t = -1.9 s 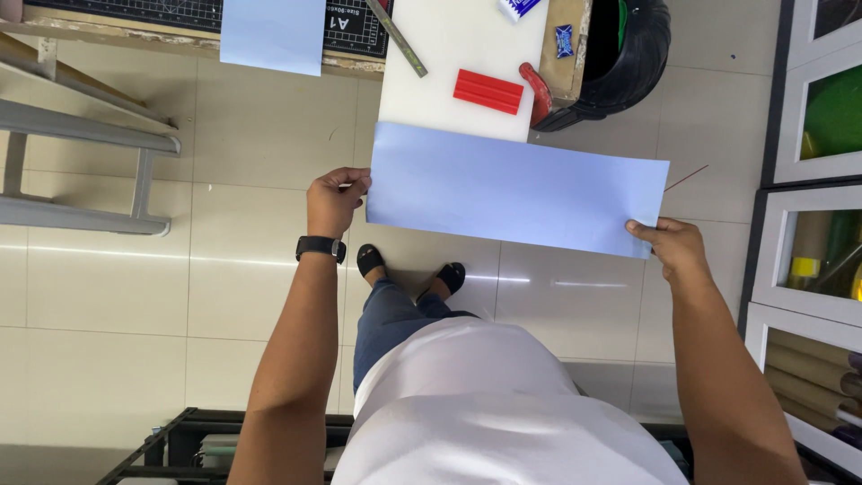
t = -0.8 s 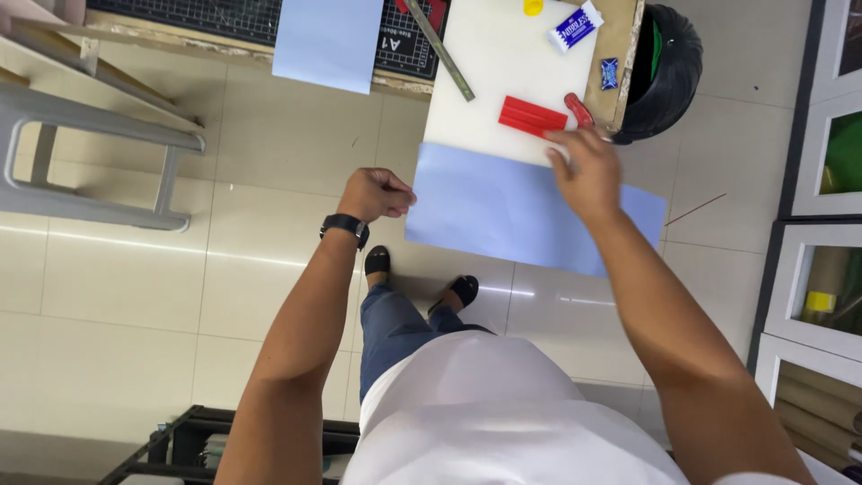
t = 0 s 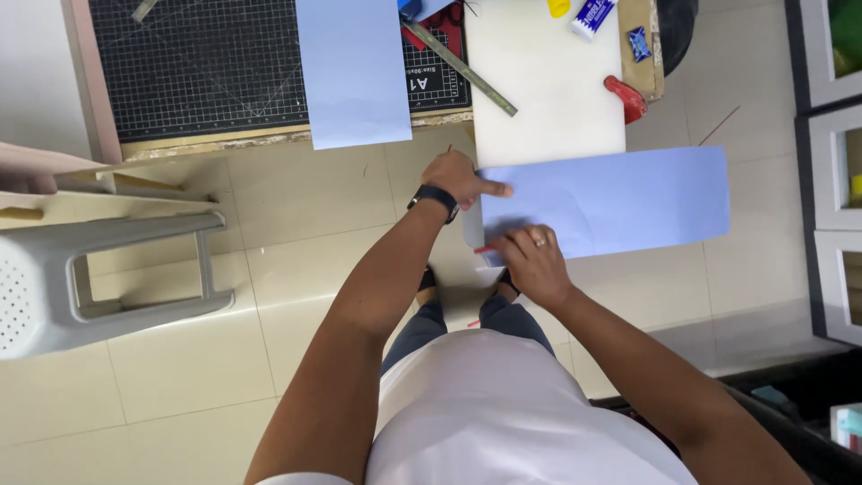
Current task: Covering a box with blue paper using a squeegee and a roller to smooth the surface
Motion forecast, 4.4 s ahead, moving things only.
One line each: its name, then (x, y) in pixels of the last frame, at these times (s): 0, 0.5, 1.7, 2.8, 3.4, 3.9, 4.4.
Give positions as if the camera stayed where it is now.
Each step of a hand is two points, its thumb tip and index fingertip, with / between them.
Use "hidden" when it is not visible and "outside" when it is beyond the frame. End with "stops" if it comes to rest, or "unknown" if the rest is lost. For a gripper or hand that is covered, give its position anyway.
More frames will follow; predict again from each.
red plastic squeegee: (490, 249) (483, 217) (480, 178) (491, 234) (491, 233) (497, 253) (531, 198)
left hand: (508, 192)/(474, 203) (506, 189)/(473, 195) (485, 148)/(474, 188) (452, 187)/(473, 192) stops
right hand: (501, 249)/(493, 239) (495, 217)/(489, 210) (491, 185)/(491, 178) (505, 236)/(499, 231) (505, 234)/(500, 230) (511, 252)/(504, 247) (543, 221)/(534, 191)

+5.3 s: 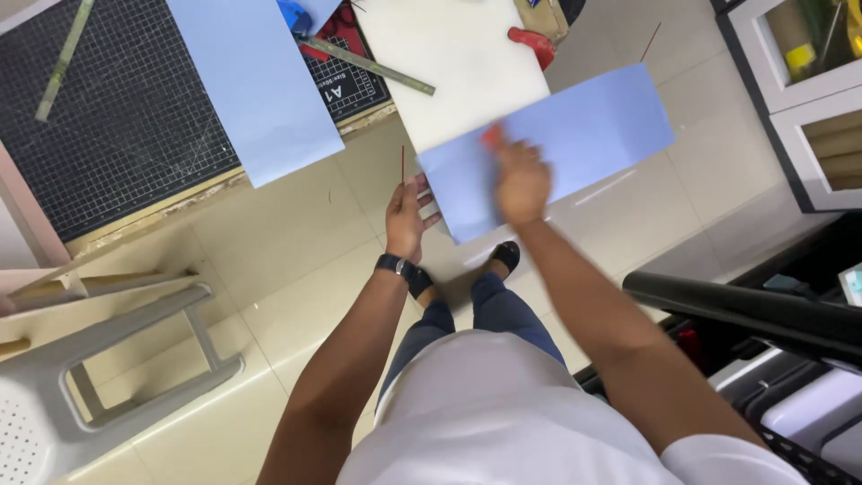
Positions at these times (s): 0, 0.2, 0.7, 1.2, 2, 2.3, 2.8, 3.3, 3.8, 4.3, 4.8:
red plastic squeegee: (494, 139) (500, 143) (498, 165) (495, 189) (444, 209) (525, 146) (447, 162) (470, 147) (595, 144) (620, 138) (560, 148)
left hand: (411, 177)/(426, 175) (416, 175)/(429, 172) (437, 188)/(427, 174) (436, 190)/(423, 176) (433, 189)/(425, 176) (422, 180)/(427, 176) (415, 168)/(428, 174) (411, 170)/(427, 176) (433, 184)/(422, 175) stops
right hand: (510, 160)/(498, 131) (512, 166)/(511, 141) (463, 227)/(443, 199) (513, 205)/(492, 182) (467, 240)/(450, 220) (540, 171)/(540, 163) (458, 183)/(440, 155) (486, 171)/(468, 141) (597, 162)/(604, 132) (621, 159)/(633, 124) (568, 168)/(561, 164)

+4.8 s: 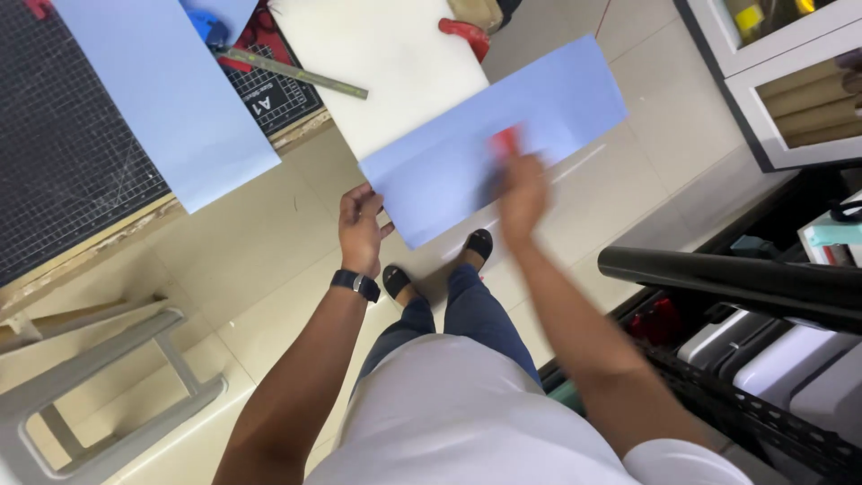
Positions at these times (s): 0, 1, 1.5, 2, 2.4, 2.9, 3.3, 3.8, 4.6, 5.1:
red plastic squeegee: (506, 143) (569, 147) (541, 150) (566, 130) (526, 151) (417, 210) (401, 226) (432, 204) (414, 239) (421, 239)
left hand: (378, 196)/(371, 186) (458, 216)/(450, 179) (453, 214)/(444, 185) (454, 209)/(439, 170) (431, 227)/(371, 193) (427, 231)/(376, 201) (411, 218)/(375, 202) (428, 230)/(375, 204) stops
right hand: (515, 163)/(510, 159) (563, 161)/(586, 130) (556, 170)/(545, 141) (572, 155)/(573, 117) (532, 171)/(530, 146) (437, 228)/(412, 204) (417, 242)/(398, 219) (447, 219)/(431, 194) (422, 231)/(414, 232) (428, 233)/(422, 231)

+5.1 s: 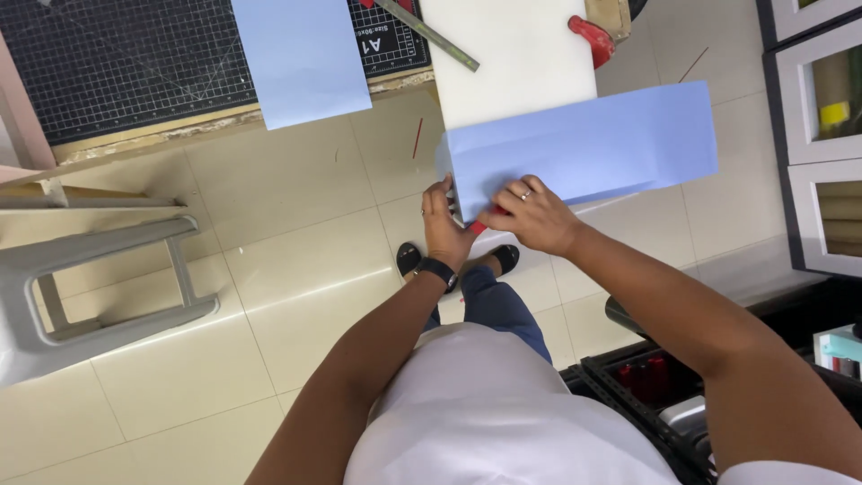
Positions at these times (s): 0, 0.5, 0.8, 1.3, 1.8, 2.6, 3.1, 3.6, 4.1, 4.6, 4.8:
red plastic squeegee: (482, 224) (473, 216) (473, 211) (473, 217) (469, 202) (465, 199) (508, 173) (527, 130) (548, 142) (558, 157) (561, 162)
right hand: (492, 221)/(486, 216) (479, 214)/(474, 211) (480, 210)/(473, 208) (484, 218)/(476, 211) (486, 205)/(475, 199) (481, 200)/(469, 192) (524, 178)/(511, 169) (546, 132)/(534, 125) (566, 145)/(555, 140) (568, 155)/(560, 152) (573, 163)/(564, 159)

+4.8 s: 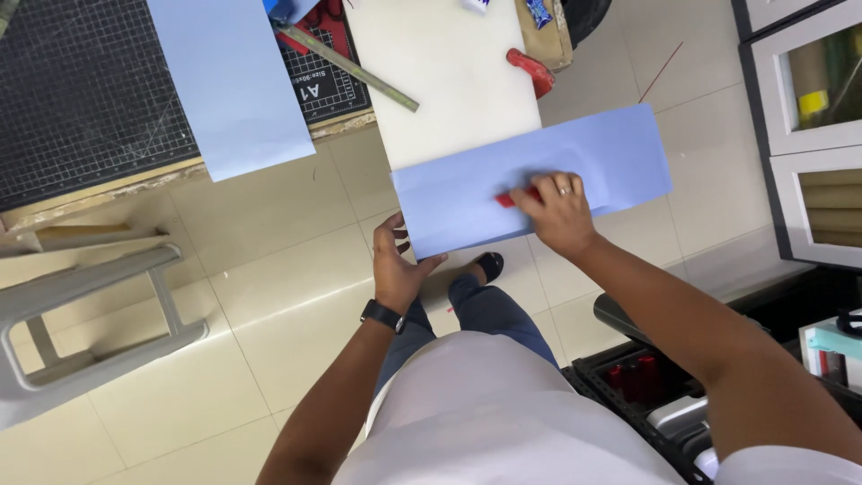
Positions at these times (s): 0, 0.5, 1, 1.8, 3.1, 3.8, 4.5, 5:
red plastic squeegee: (512, 198) (489, 193) (466, 165) (431, 176) (464, 200) (513, 201) (572, 201) (567, 204)
right hand: (524, 198)/(515, 195) (502, 191)/(492, 190) (482, 165)/(473, 160) (444, 178)/(444, 173) (480, 220)/(467, 193) (517, 229)/(511, 214) (572, 223)/(580, 194) (561, 220)/(581, 193)

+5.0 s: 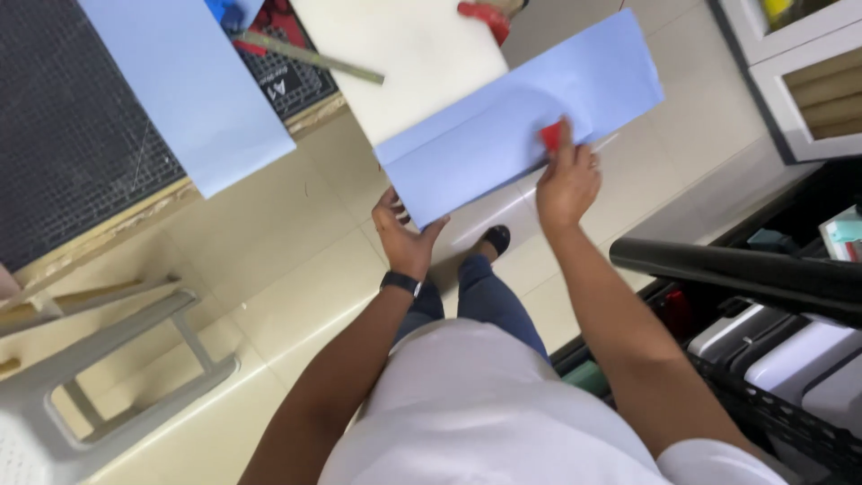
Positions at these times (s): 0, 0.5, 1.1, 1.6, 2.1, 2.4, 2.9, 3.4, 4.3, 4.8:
red plastic squeegee: (554, 136) (555, 126) (440, 195) (579, 176) (529, 204) (526, 206) (540, 158) (530, 140) (499, 127) (476, 95)
blue paper sheet: (520, 120) (523, 115) (523, 120) (521, 122) (475, 138) (456, 154) (446, 174) (449, 179) (467, 150) (467, 151)
left hand: (446, 218)/(390, 190) (447, 218)/(392, 192) (446, 221)/(391, 194) (458, 232)/(409, 169) (480, 185)/(499, 157) (528, 140)/(547, 117) (545, 125)/(525, 121) (542, 105)/(528, 98) (487, 195)/(480, 159) (488, 193)/(476, 163)
right hand: (551, 155)/(565, 120) (558, 151)/(555, 136) (459, 214)/(436, 191) (572, 190)/(598, 143) (527, 217)/(537, 182) (527, 218)/(537, 184) (555, 160)/(549, 156) (550, 136)/(542, 137) (522, 126)/(494, 125) (496, 91)/(464, 85)

